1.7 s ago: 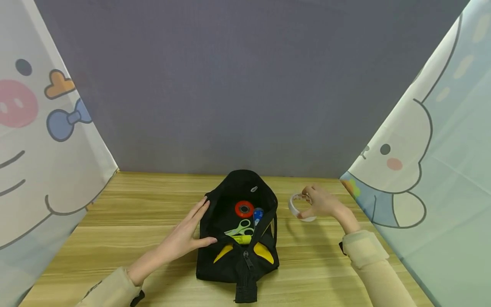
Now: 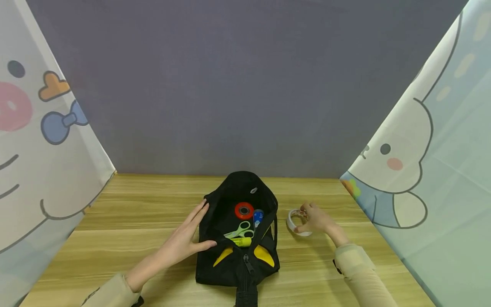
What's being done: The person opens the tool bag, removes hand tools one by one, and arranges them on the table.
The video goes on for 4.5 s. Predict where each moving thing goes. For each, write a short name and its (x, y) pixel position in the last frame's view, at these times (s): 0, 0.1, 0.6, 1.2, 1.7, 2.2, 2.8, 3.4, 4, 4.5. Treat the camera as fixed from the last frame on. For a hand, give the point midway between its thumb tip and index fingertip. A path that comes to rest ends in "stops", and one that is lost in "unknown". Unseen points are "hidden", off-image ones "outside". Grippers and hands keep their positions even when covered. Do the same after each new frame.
right hand: (300, 225) (300, 226) (299, 228) (299, 230) (300, 227) (296, 202) (268, 183) (241, 192) (229, 209) (230, 212)

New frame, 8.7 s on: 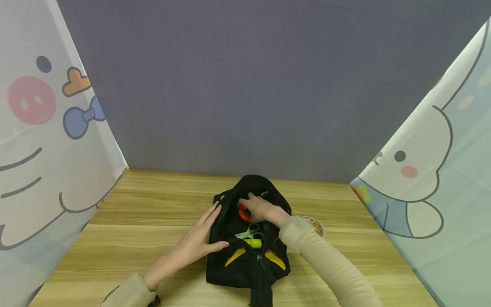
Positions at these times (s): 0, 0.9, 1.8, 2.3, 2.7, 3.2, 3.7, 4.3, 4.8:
orange tape roll: (247, 212) (246, 215) (254, 206) (261, 200) (269, 195) (285, 190) (298, 191) (309, 199) (318, 206)
right hand: (242, 218) (241, 222) (250, 213) (257, 207) (264, 201) (281, 196) (295, 196) (307, 204) (316, 212)

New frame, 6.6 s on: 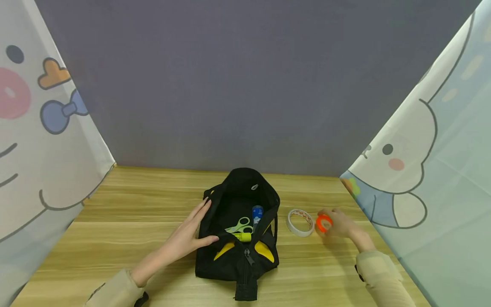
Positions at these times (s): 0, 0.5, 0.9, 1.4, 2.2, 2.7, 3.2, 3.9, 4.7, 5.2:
right hand: (327, 230) (325, 235) (325, 236) (325, 236) (318, 209) (294, 191) (261, 190) (235, 211) (235, 225) (239, 228)

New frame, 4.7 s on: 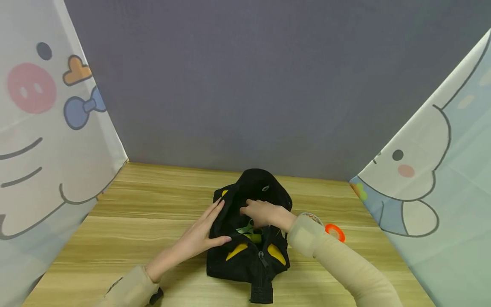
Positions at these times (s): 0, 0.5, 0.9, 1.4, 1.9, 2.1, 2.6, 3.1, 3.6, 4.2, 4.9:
light green scissors: (247, 229) (247, 229) (246, 230) (246, 229) (247, 225) (247, 223) (252, 218) (256, 210) (258, 206) (265, 197) (295, 195)
right hand: (246, 226) (249, 229) (246, 229) (247, 230) (248, 228) (251, 227) (257, 221) (261, 210) (265, 210) (272, 204) (305, 206)

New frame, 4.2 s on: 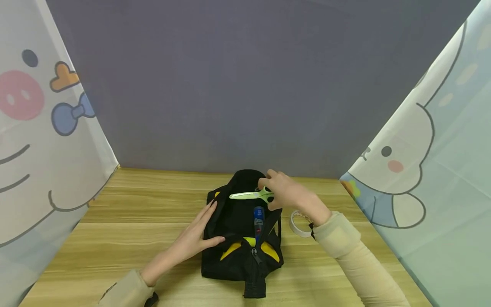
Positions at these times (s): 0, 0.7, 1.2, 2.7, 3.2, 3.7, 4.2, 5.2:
light green scissors: (256, 195) (286, 192) (311, 209) (308, 247) stops
right hand: (263, 202) (296, 203) (321, 219) (316, 262) (315, 263) (314, 264) (313, 254) (274, 196)

